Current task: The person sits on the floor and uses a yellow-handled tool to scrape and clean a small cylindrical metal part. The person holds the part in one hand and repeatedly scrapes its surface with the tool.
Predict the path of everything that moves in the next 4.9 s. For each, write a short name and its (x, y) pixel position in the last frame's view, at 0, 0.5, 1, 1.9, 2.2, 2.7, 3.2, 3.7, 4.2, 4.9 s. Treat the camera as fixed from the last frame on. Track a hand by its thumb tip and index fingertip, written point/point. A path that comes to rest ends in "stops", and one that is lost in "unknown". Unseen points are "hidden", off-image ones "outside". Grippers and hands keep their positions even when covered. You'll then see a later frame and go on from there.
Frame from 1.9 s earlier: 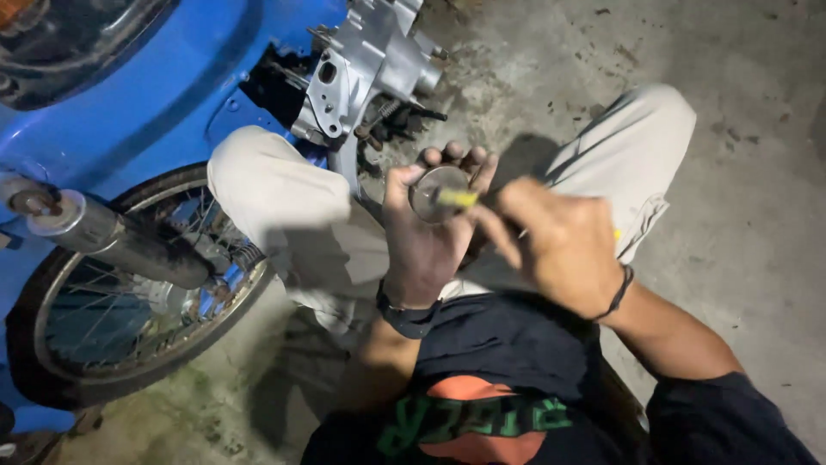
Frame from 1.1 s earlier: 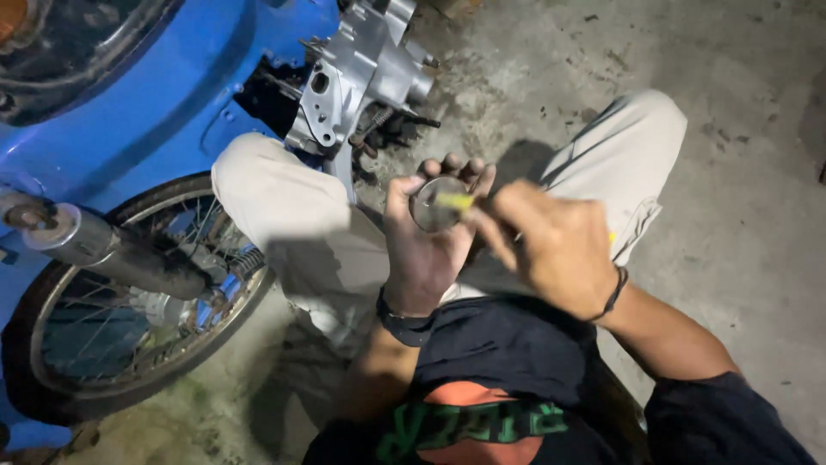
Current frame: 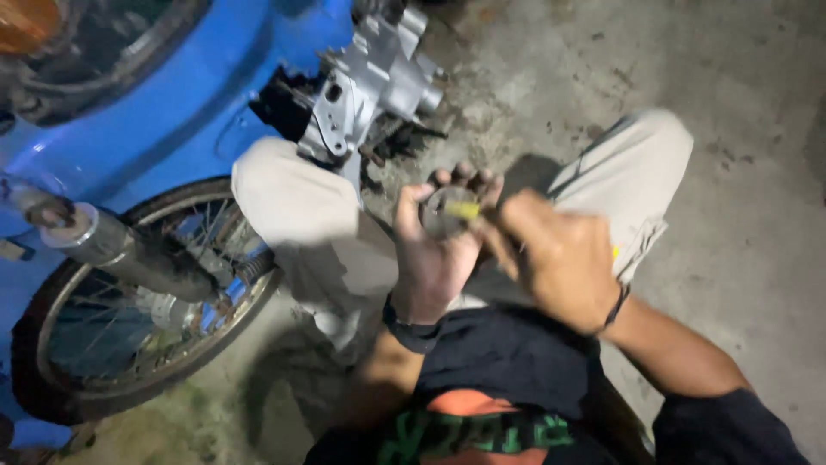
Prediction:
yellow-handled wire brush: (496, 217) (499, 222) (497, 223) (492, 246) (492, 245) (490, 242) (492, 241) (493, 231) (501, 225) (498, 223)
left hand: (434, 188)/(443, 181) (435, 190)/(448, 183) (437, 186)/(450, 176) (439, 192)/(451, 187) (436, 191)/(450, 182) (432, 186)/(446, 179) (433, 187)/(446, 178) (435, 196)/(444, 194) stops
right hand: (486, 225)/(508, 243) (488, 226)/(506, 243) (486, 228)/(501, 236) (474, 248)/(494, 263) (477, 247)/(497, 262) (474, 246)/(497, 260) (477, 246)/(501, 262) (480, 237)/(502, 251) (491, 232)/(507, 239) (487, 228)/(504, 239)

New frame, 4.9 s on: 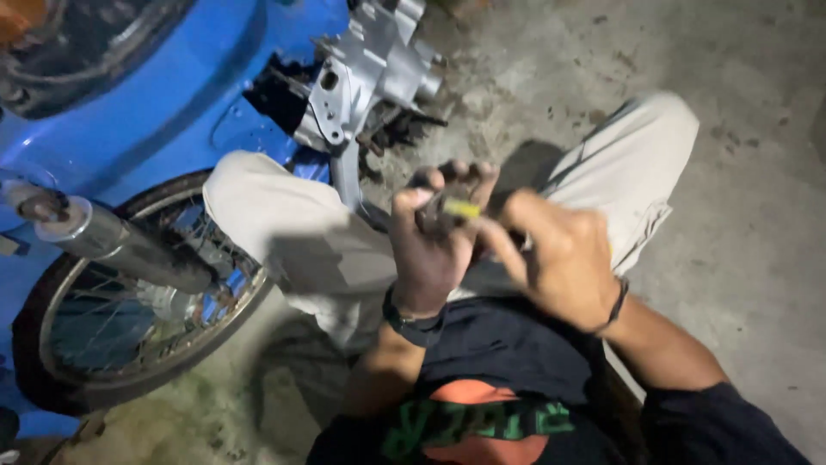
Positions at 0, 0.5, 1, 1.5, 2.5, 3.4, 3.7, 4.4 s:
small cylindrical metal piston: (444, 209) (439, 222) (463, 221) (471, 220) (480, 219) (460, 219) stops
yellow-handled wire brush: (496, 220) (498, 227) (514, 221) (529, 217) (520, 227) (509, 227) (504, 230) (510, 224)
left hand: (426, 192)/(436, 191) (414, 207)/(432, 161) (430, 200)/(471, 164) (440, 188)/(479, 189) (448, 202)/(483, 182) (443, 202)/(464, 192) (437, 202)/(462, 192) (444, 201)/(468, 189)
right hand: (485, 225)/(503, 236) (476, 231)/(489, 221) (483, 226)/(493, 209) (518, 210)/(509, 213) (476, 254)/(497, 189) (497, 229)/(508, 234) (494, 234)/(508, 240) (498, 224)/(511, 231)

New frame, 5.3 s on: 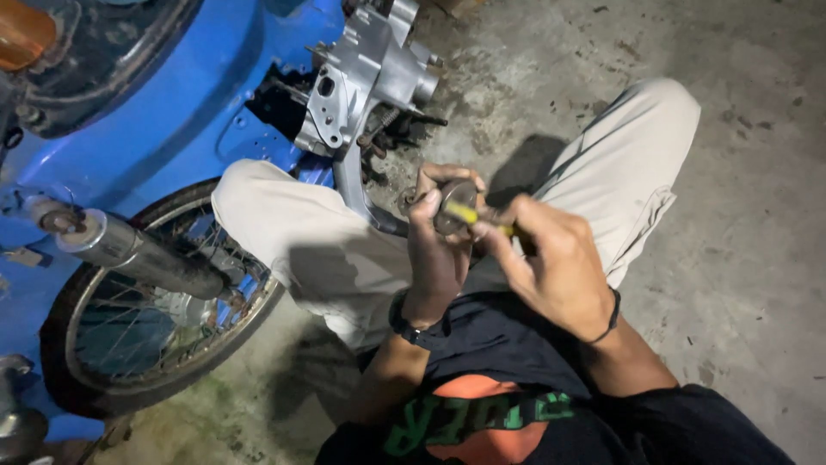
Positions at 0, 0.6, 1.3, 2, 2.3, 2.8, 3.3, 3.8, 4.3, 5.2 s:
yellow-handled wire brush: (496, 226) (497, 216) (488, 229) (490, 223) (483, 237) (483, 233) (487, 228) (489, 225) (489, 228) (495, 212)
right hand: (486, 229)/(500, 232) (487, 220)/(500, 226) (473, 231)/(493, 237) (474, 223)/(494, 232) (464, 240)/(481, 243) (466, 237)/(484, 245) (471, 231)/(492, 242) (471, 226)/(491, 240) (477, 231)/(493, 238) (484, 215)/(498, 223)

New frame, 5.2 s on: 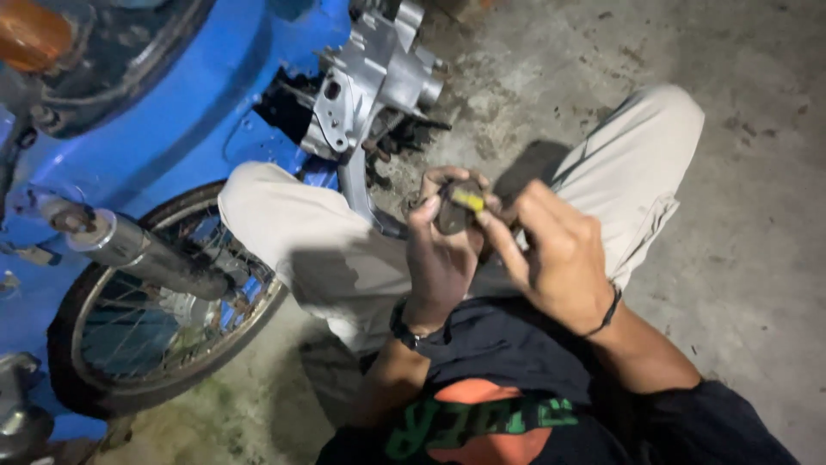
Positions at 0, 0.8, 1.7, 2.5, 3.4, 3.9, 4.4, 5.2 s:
yellow-handled wire brush: (499, 216) (495, 231) (501, 219) (507, 215) (492, 235) (486, 237) stops
left hand: (435, 198)/(459, 179) (431, 198)/(457, 185) (432, 196)/(461, 176) (432, 198)/(463, 180) (428, 209)/(451, 192) (422, 209)/(443, 189) (415, 202)/(436, 196) (427, 199)/(448, 192)
right hand: (489, 219)/(502, 226) (489, 233)/(502, 242) (490, 221)/(507, 231) (495, 219)/(510, 231) (478, 238)/(501, 253) (466, 240)/(490, 252) (461, 253)/(481, 259) (465, 248)/(479, 248)

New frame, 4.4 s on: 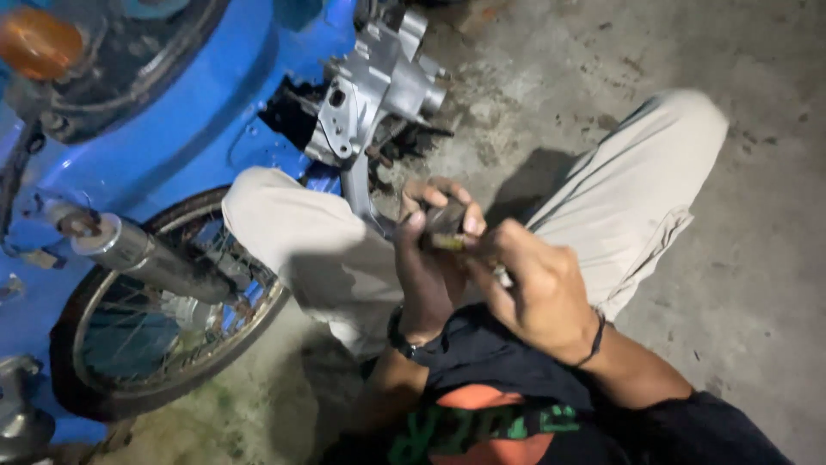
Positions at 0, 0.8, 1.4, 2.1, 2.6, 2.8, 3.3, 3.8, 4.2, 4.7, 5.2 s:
small cylindrical metal piston: (445, 225) (454, 222) (442, 225) (443, 227) (443, 228) (448, 226) (461, 218) (464, 219) (465, 221) (458, 221) (452, 218)
yellow-handled wire brush: (485, 252) (490, 251) (492, 228) (481, 247) (495, 236) (504, 231) (514, 210) (507, 210) (503, 222) (498, 235) (485, 251)
left hand: (417, 210)/(438, 204) (429, 207)/(450, 201) (417, 213)/(435, 205) (416, 213)/(431, 212) (414, 219)/(429, 201) (422, 218)/(445, 198) (442, 222)/(475, 173) (440, 210)/(467, 185) (443, 207)/(470, 187) (437, 209)/(466, 195) (427, 204)/(455, 187)
right hand: (462, 261)/(482, 268) (467, 256)/(481, 256) (479, 230)/(496, 243) (464, 251)/(479, 255) (463, 239)/(476, 206) (468, 230)/(478, 203) (480, 215)/(484, 189) (497, 212)/(502, 202) (495, 227)/(507, 225) (485, 238)/(509, 250) (465, 255)/(483, 265)

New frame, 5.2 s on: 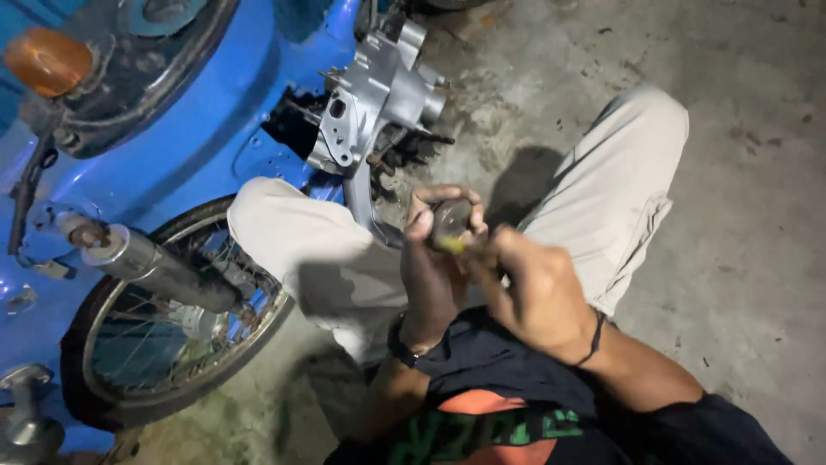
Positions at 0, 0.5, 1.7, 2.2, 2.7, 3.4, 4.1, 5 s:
yellow-handled wire brush: (484, 256) (484, 261) (483, 256) (485, 254) (491, 247) (488, 240) (514, 226) (527, 213)
left hand: (425, 211)/(453, 194) (419, 212)/(450, 192) (406, 214)/(455, 202) (387, 219)/(454, 193) (386, 217)/(454, 186) (410, 219)/(438, 203) (447, 232)/(461, 172) (473, 219)/(467, 206)
right hand: (464, 260)/(483, 270) (463, 265)/(482, 276) (471, 265)/(493, 274) (467, 260)/(490, 271) (461, 249)/(498, 257) (472, 246)/(485, 237) (475, 224)/(490, 204) (507, 211)/(514, 193)

